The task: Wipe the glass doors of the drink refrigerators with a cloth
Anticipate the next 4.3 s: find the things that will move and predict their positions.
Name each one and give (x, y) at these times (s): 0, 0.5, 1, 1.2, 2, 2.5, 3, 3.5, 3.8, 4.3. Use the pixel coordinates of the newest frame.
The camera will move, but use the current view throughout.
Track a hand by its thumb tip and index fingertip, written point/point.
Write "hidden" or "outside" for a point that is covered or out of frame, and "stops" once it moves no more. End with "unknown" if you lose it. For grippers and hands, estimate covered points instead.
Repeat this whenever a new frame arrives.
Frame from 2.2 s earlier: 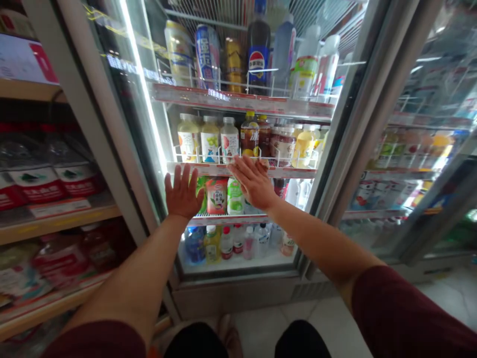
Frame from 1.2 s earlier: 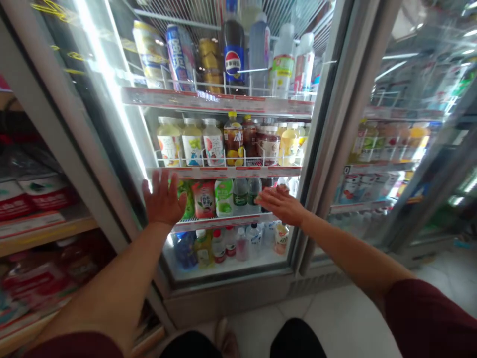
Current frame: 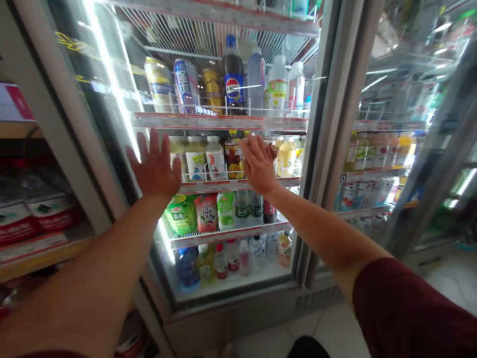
small beige patterned cloth: (264, 153) (223, 161) (230, 159) (269, 148) (292, 139) (229, 125) (202, 98) (204, 104) (240, 115) (297, 128)
left hand: (180, 161)/(166, 135) (181, 160)/(167, 136) (180, 160)/(167, 136) (180, 161)/(166, 135) (179, 163)/(165, 136) (180, 162)/(165, 135) (176, 162)/(155, 136) stops
right hand: (242, 168)/(230, 151) (212, 170)/(195, 156) (220, 170)/(202, 160) (246, 166)/(233, 154) (275, 147)/(269, 130) (221, 133)/(204, 118) (170, 119)/(155, 107) (190, 110)/(186, 112) (232, 125)/(216, 111) (277, 145)/(269, 130)

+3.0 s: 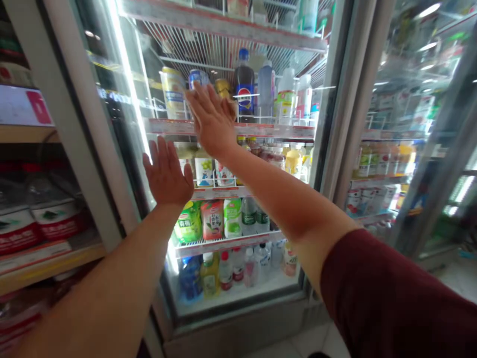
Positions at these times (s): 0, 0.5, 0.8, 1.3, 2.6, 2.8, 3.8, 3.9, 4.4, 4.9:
small beige patterned cloth: (218, 105) (220, 111) (254, 122) (308, 135) (268, 179) (250, 186) (237, 224) (240, 227) (223, 241) (259, 244)
left hand: (190, 167)/(170, 141) (190, 167)/(170, 141) (191, 166)/(169, 141) (191, 167)/(168, 141) (192, 166)/(170, 141) (191, 166)/(171, 141) (191, 177)/(172, 155) (191, 200)/(178, 179) (187, 227)/(179, 208) (187, 227)/(178, 207)
right hand: (187, 125)/(172, 113) (209, 116)/(201, 119) (245, 131)/(231, 118) (289, 151)/(280, 137) (256, 194)/(243, 183) (241, 202)/(224, 194) (236, 234)/(219, 236) (237, 236)/(219, 236) (219, 257)/(203, 251) (259, 253)/(244, 253)

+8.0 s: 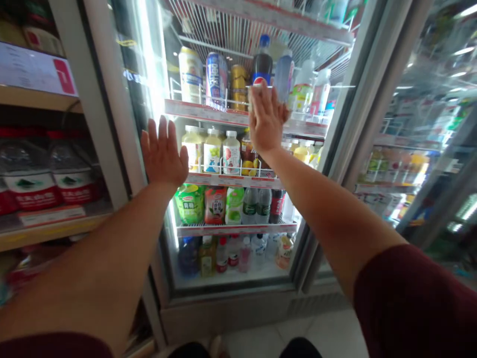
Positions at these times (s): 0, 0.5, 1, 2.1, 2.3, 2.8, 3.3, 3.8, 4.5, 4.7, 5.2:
small beige patterned cloth: (271, 106) (282, 137) (254, 137) (246, 129) (258, 165) (237, 127) (216, 117) (229, 174) (205, 189) (170, 156) (189, 191)
left hand: (187, 149)/(171, 124) (190, 149)/(172, 124) (254, 156)/(255, 134) (253, 150)/(271, 138) (260, 167)/(277, 160) (243, 142)/(256, 130) (232, 141)/(242, 120) (228, 171)/(245, 169) (204, 184)/(221, 181) (189, 177)/(201, 161) (190, 189)/(204, 180)
right hand: (247, 117)/(238, 96) (270, 142)/(261, 127) (256, 134)/(260, 117) (287, 158)/(287, 139) (287, 158)/(287, 140) (288, 158)/(287, 140) (284, 161)/(287, 139) stops

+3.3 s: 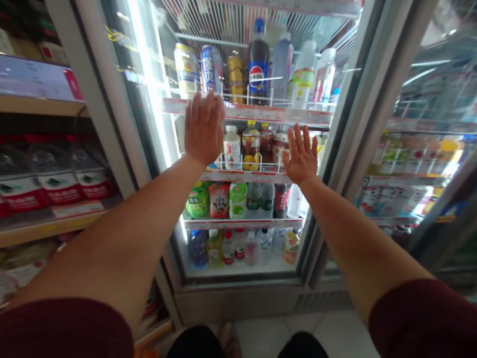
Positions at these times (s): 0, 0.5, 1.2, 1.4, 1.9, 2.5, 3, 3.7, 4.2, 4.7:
small beige patterned cloth: (208, 111) (225, 169) (203, 184) (167, 152) (188, 186) (186, 122) (232, 165) (203, 154) (186, 180) (225, 149)
left hand: (226, 135)/(234, 113) (224, 166)/(241, 163) (202, 179)/(218, 176) (188, 173)/(198, 157) (189, 184)/(203, 175) (201, 141)/(211, 120) (228, 159)/(247, 153) (204, 160)/(216, 147) (193, 179)/(201, 166) (232, 154)/(230, 135)
right hand: (283, 154)/(286, 130) (284, 154)/(286, 131) (284, 154)/(287, 130) (284, 155)/(288, 129) (284, 155)/(288, 131) (284, 155)/(288, 131) (284, 155)/(288, 132) (284, 157)/(289, 134) (284, 156)/(289, 134) (236, 164)/(221, 140)

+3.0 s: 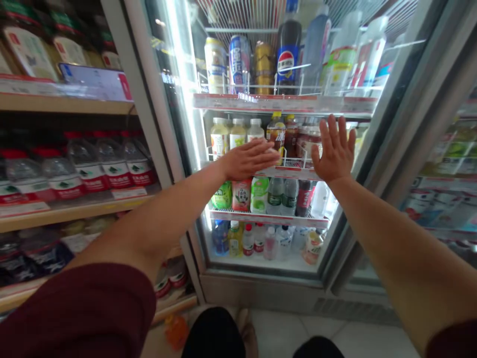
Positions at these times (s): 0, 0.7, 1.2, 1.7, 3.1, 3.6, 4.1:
small beige patterned cloth: (256, 156) (228, 145) (212, 170) (251, 140) hidden hidden hidden
left hand: (253, 150)/(272, 144) (229, 151)/(241, 138) (218, 169)/(226, 157) (257, 145)/(256, 125) (225, 151)/(217, 124) stops
right hand: (313, 147)/(319, 120) (313, 149)/(320, 122) (313, 147)/(320, 122) (261, 155)/(248, 130) unknown

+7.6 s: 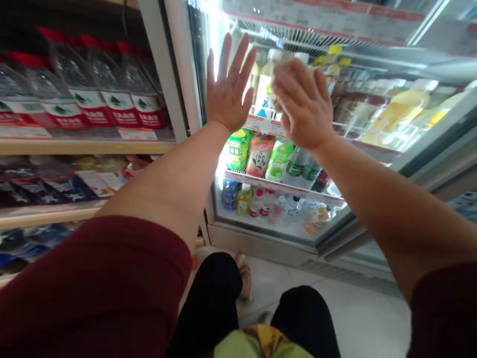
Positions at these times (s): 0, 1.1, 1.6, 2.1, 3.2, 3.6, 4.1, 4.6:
small beige patterned cloth: (287, 78) (339, 88) (419, 53) (374, 106) hidden hidden hidden hidden
right hand: (275, 120)/(261, 100) (338, 110)/(321, 87) (387, 93)/(388, 51) (356, 128)/(347, 106) unknown

